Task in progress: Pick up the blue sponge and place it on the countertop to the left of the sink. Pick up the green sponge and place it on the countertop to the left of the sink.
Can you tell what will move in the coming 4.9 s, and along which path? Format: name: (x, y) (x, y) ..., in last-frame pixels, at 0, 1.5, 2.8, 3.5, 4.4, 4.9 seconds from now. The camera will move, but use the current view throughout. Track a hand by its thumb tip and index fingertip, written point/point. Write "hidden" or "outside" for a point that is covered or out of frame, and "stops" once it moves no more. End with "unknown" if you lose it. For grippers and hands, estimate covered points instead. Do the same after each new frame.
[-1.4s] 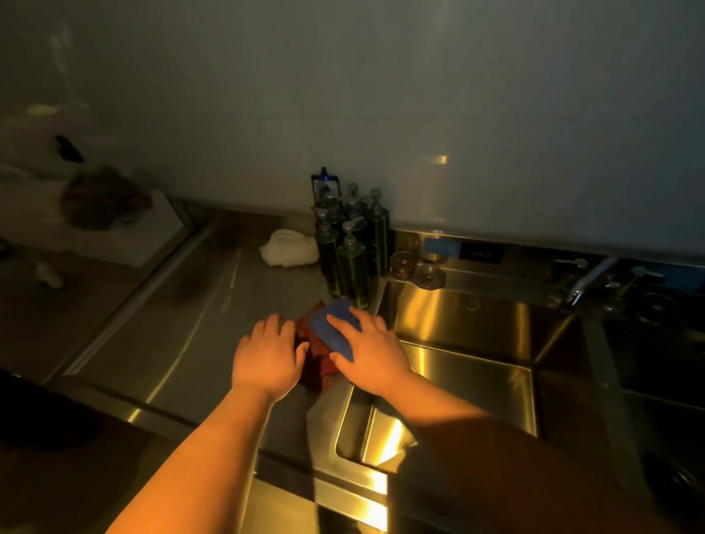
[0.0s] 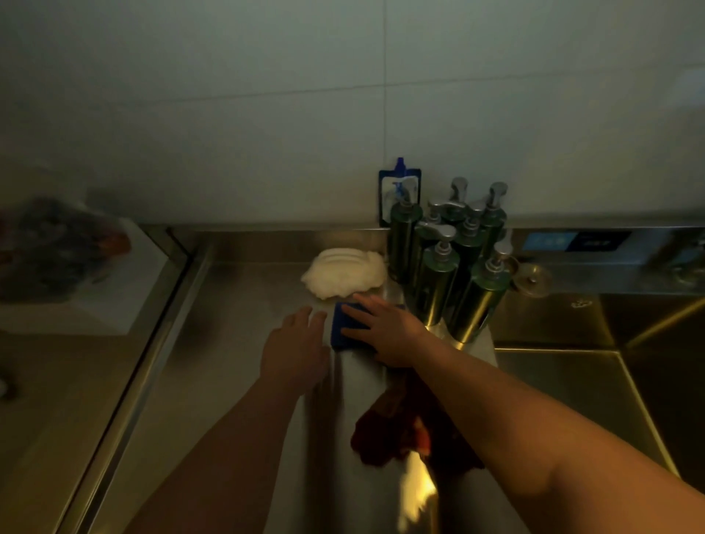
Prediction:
left hand: (329, 344)/(324, 309) outside outside outside outside outside
right hand: (369, 345)/(343, 325) outside outside outside outside outside

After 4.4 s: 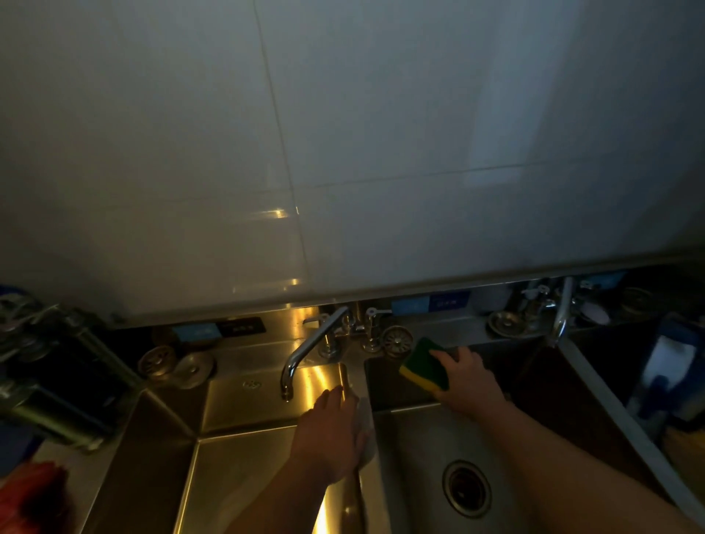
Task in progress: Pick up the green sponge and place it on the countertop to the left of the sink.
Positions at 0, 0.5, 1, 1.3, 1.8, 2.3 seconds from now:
green and yellow sponge: (426, 367) (396, 407) (222, 489) (108, 483) outside outside
left hand: (368, 422)/(358, 387) (328, 450)/(318, 422) (164, 494)/(164, 466) (21, 512)/(21, 489) outside outside
right hand: (430, 393)/(431, 348) (404, 433)/(400, 381) (232, 520)/(230, 451) (125, 506)/(121, 446) outside outside

